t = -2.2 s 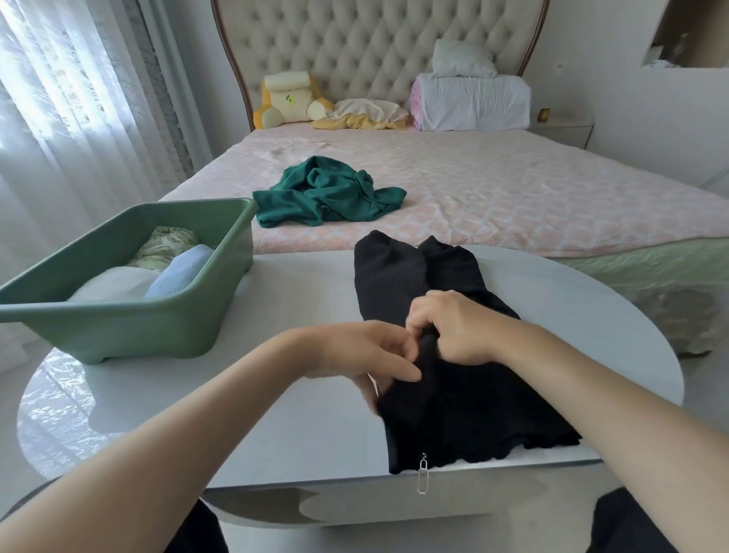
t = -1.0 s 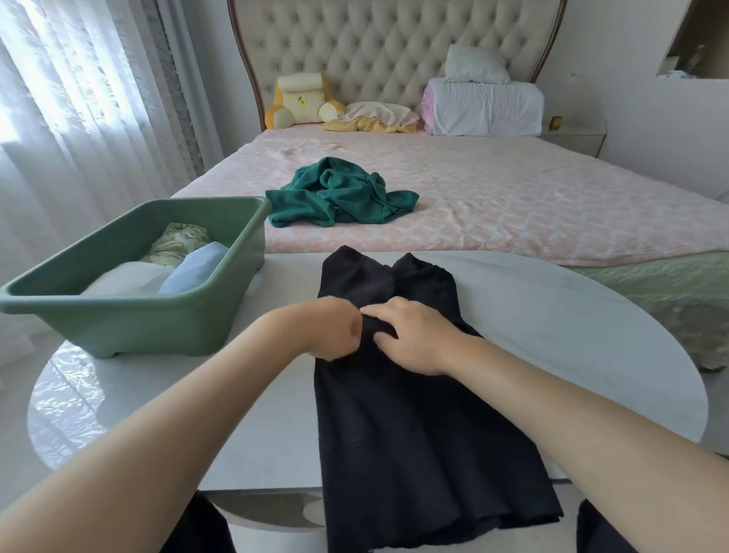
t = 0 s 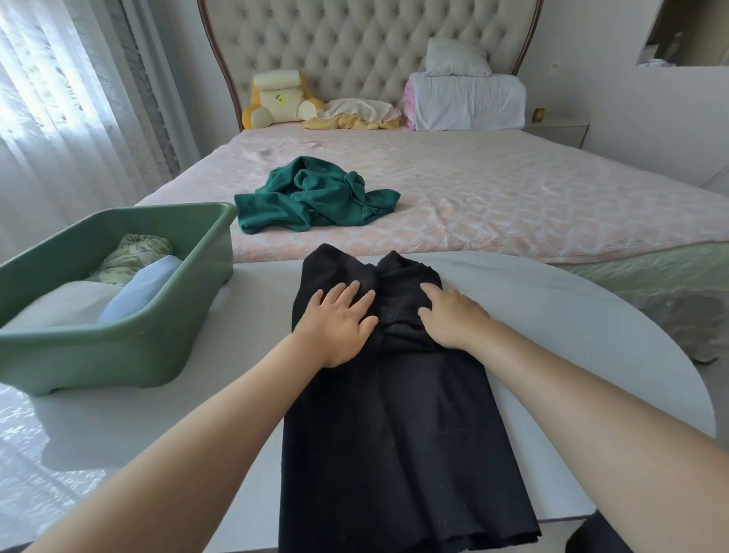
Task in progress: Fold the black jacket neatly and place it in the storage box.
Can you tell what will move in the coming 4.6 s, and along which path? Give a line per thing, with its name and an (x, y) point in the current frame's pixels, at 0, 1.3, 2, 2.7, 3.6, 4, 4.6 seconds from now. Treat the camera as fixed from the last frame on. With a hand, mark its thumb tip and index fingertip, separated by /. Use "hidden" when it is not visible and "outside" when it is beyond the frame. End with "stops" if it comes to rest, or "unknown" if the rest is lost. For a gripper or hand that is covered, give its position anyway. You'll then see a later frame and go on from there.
black jacket: (387, 388) (356, 367) (351, 369) (345, 366) (323, 353) (318, 362) (325, 353)
left hand: (372, 314)/(371, 286) (283, 289)/(282, 270) (312, 283)/(314, 266) (312, 281)/(316, 263) (299, 339)/(310, 351) (284, 403)/(279, 384) (315, 396)/(321, 349)
right hand: (423, 307)/(425, 286) (313, 305)/(324, 243) (292, 321)/(316, 266) (305, 302)/(335, 256) (317, 374)/(320, 372) (334, 354)/(317, 343) (339, 408)/(331, 347)

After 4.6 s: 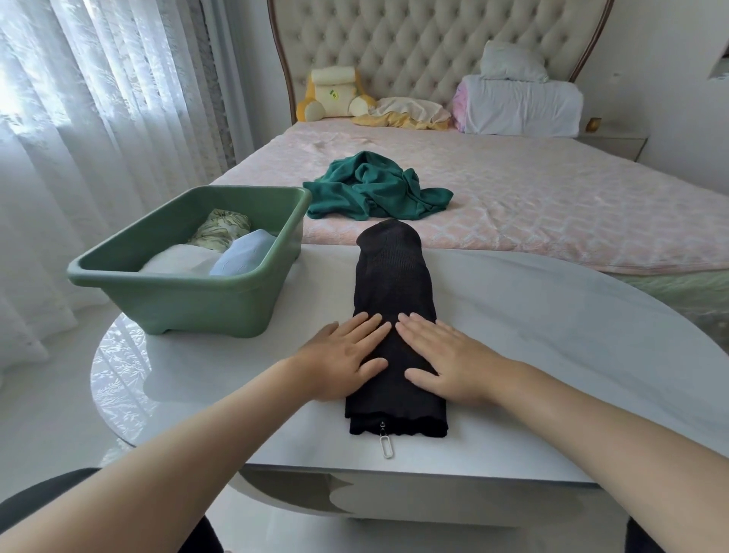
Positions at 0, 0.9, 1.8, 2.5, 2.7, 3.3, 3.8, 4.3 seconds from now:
black jacket: (393, 325) (396, 316) (401, 305) (409, 310) (407, 309) (408, 298) (415, 309) (417, 313)
left hand: (384, 360)/(388, 322) (353, 420)/(394, 355) (375, 346)/(402, 325) (390, 319)/(376, 331) (389, 307)/(370, 308) (405, 358)/(406, 284) (387, 319)/(403, 295) (399, 325)/(394, 312)
right hand: (405, 372)/(397, 321) (421, 344)/(426, 353) (444, 341)/(416, 332) (442, 313)/(439, 308) (439, 305)/(443, 293) (429, 330)/(427, 294) (460, 321)/(462, 318) (465, 321)/(462, 311)

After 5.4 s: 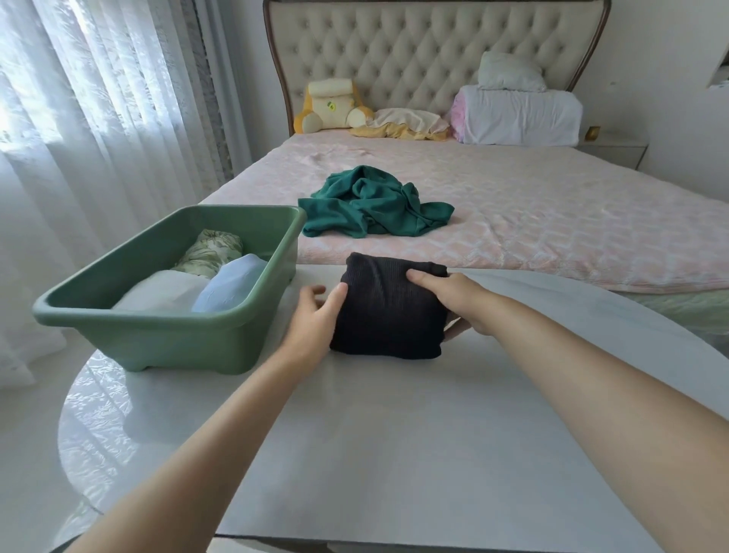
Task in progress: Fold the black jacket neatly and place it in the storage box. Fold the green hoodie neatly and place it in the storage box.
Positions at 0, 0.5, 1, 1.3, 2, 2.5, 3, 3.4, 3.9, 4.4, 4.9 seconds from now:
black jacket: (390, 308) (390, 315) (397, 321) (389, 316) (378, 317) (371, 280) (235, 180) (222, 224) (238, 241) (241, 253) (244, 251)
left hand: (346, 284)/(336, 288) (378, 267)/(388, 268) (384, 303)/(382, 275) (367, 341)/(381, 275) (373, 288)/(347, 279) (365, 336)/(369, 251) (232, 221)/(225, 152) (213, 259)/(211, 212) (213, 248)/(228, 241) (209, 268)/(213, 249) (234, 236)/(245, 223)
right hand: (405, 274)/(413, 300) (399, 256)/(396, 246) (393, 276)/(386, 272) (389, 356)/(395, 283) (375, 369)/(392, 279) (378, 316)/(382, 260) (262, 222)/(253, 164) (251, 241)/(231, 202) (234, 214)/(240, 214) (226, 242)/(247, 228) (249, 223)/(258, 214)

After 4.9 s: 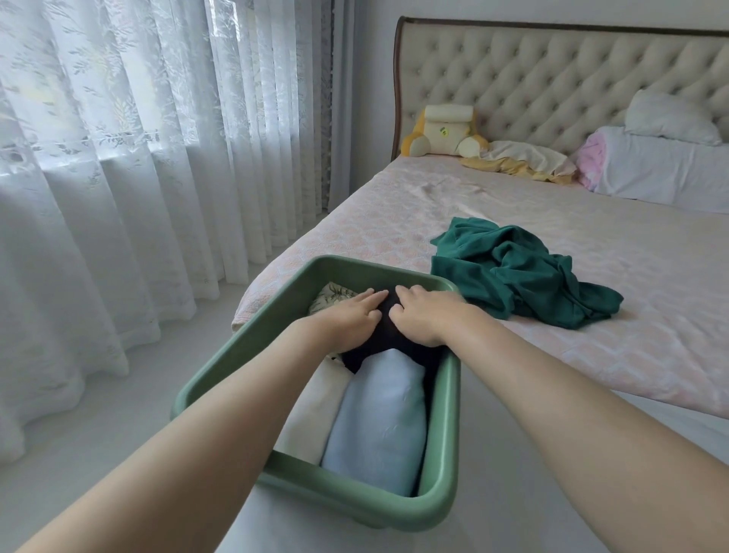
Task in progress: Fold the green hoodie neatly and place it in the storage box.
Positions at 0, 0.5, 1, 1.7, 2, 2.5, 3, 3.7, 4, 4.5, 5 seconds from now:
green hoodie: (515, 273) (515, 273) (522, 266) (530, 275) (578, 316) (643, 453) (617, 497) (612, 536) (608, 525) (606, 517) (611, 524)
left hand: (376, 311)/(385, 291) (404, 261)/(421, 248) (510, 283)/(514, 270) (521, 303)/(536, 296) (572, 350)/(598, 345) (604, 544)/(622, 552) outside outside outside/(607, 497) (584, 502)/(578, 493) (603, 525)/(621, 511)
right hand: (398, 300)/(402, 283) (453, 279)/(442, 263) (517, 320)/(524, 270) (578, 317)/(557, 296) (654, 376)/(612, 336) outside/(671, 539) outside/(702, 476) outside outside/(687, 475) outside outside

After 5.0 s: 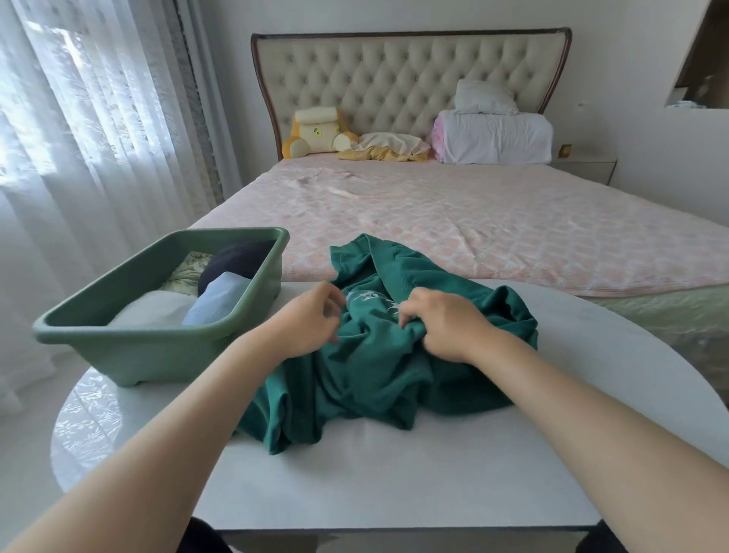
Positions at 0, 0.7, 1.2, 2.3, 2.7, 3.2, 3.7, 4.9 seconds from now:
green hoodie: (385, 342) (393, 334) (396, 331) (406, 331) (419, 347) (420, 349) (414, 369) (407, 375)
left hand: (335, 317)/(345, 307) (313, 356)/(326, 358) (390, 383)/(371, 348) (391, 381)/(411, 356) (355, 336)/(382, 324) (441, 415)/(439, 338) (368, 337)/(404, 316) (358, 352)/(386, 324)
right hand: (428, 331)/(398, 328) (412, 375)/(408, 346) (449, 323)/(421, 323) (430, 344)/(433, 306) (413, 337)/(451, 351) (431, 349)/(413, 309) (422, 365)/(433, 325) (440, 390)/(465, 391)

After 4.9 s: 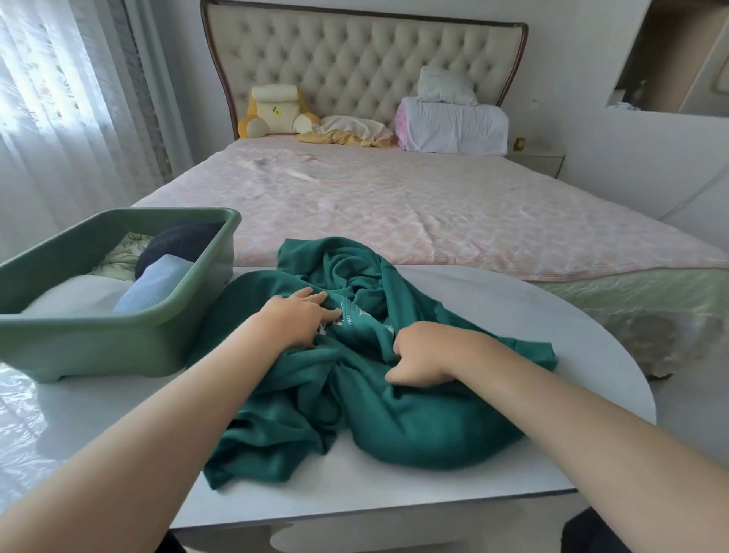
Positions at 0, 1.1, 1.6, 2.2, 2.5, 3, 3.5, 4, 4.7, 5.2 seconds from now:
green hoodie: (362, 359) (379, 395) (384, 374) (359, 354) (371, 356) (386, 367) (389, 362) (374, 355) (373, 342) (372, 335)
left hand: (313, 337)/(342, 308) (354, 306)/(347, 310) (363, 279)/(366, 280) (323, 219)/(294, 183) (368, 283)/(369, 276) (392, 293)/(382, 281) (392, 269)/(391, 259) (292, 297)/(292, 282) (284, 247)/(286, 243) (273, 263)/(258, 254)
right hand: (394, 372)/(418, 372) (431, 336)/(430, 348) (399, 297)/(404, 276) (378, 257)/(365, 228) (368, 303)/(365, 286) (449, 293)/(449, 285) (423, 286)/(429, 272) (351, 272)/(335, 262) (356, 248)/(350, 237) (350, 199)/(348, 199)

